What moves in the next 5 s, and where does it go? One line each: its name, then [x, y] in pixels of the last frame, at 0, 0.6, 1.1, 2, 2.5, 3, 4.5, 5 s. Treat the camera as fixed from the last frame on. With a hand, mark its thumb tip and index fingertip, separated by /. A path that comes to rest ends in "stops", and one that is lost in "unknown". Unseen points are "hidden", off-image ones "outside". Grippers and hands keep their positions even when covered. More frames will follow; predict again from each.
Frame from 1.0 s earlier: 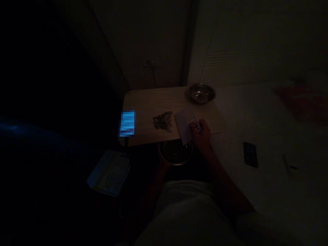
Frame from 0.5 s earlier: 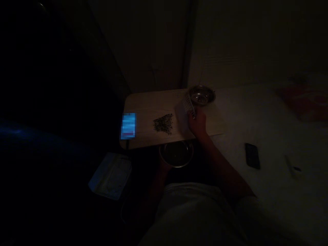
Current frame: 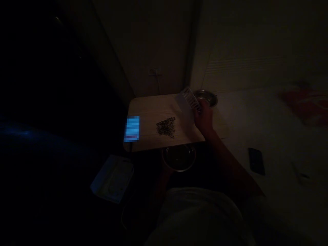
white slotted plastic scraper: [188, 103] [176, 105] [172, 108] [171, 116] [171, 114] hidden [194, 123] [195, 129]
right hand: [194, 109]/[193, 102] [183, 105]/[181, 100] [179, 109]/[178, 105] [177, 114]/[175, 110] [178, 111]/[176, 107] unknown

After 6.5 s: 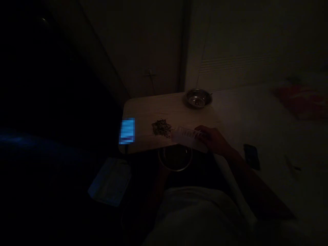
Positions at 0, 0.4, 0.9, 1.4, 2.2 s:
white slotted plastic scraper: [188, 137] [188, 133] [188, 127] [186, 127] [184, 131]
right hand: [197, 136]/[193, 132] [196, 132]/[194, 127] [196, 127]/[193, 123] [193, 127]/[189, 122] [193, 129]/[188, 125]

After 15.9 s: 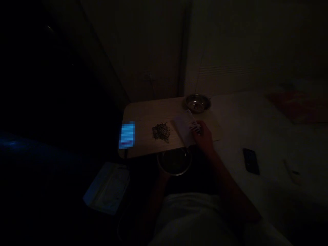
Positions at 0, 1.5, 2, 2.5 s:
white slotted plastic scraper: [186, 128] [159, 125] [160, 132] [161, 134]
pile of dark seeds: [161, 132] [161, 133] [162, 136] [164, 139]
right hand: [192, 130]/[193, 124] [167, 124]/[161, 123] [169, 132]/[164, 131] [171, 135]/[165, 133]

